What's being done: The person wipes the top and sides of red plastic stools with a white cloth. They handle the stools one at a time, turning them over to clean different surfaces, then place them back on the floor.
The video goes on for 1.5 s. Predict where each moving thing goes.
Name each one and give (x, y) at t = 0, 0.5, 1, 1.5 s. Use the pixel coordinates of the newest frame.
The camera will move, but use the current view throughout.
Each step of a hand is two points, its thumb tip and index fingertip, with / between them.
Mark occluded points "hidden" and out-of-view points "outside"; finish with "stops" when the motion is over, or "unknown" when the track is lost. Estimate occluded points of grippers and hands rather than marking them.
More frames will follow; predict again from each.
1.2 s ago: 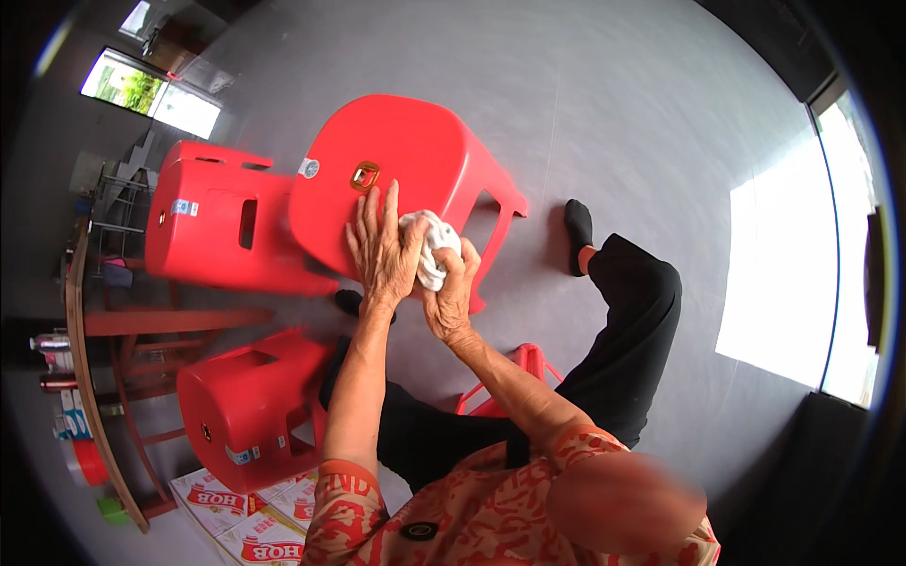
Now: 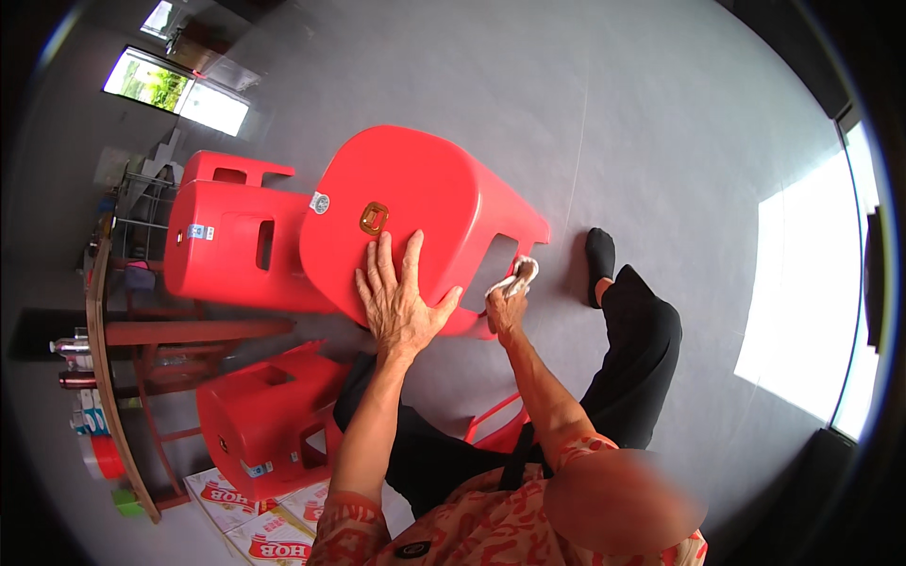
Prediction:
white cloth: (518, 276) (498, 315) (412, 249) (387, 185)
left hand: (450, 291)/(416, 233) (473, 279)/(424, 225) (401, 270)/(357, 226) (454, 271)/(371, 230)
right hand: (506, 280)/(512, 270) (491, 332)/(485, 329) (418, 308)/(407, 274) (398, 214)/(396, 172)

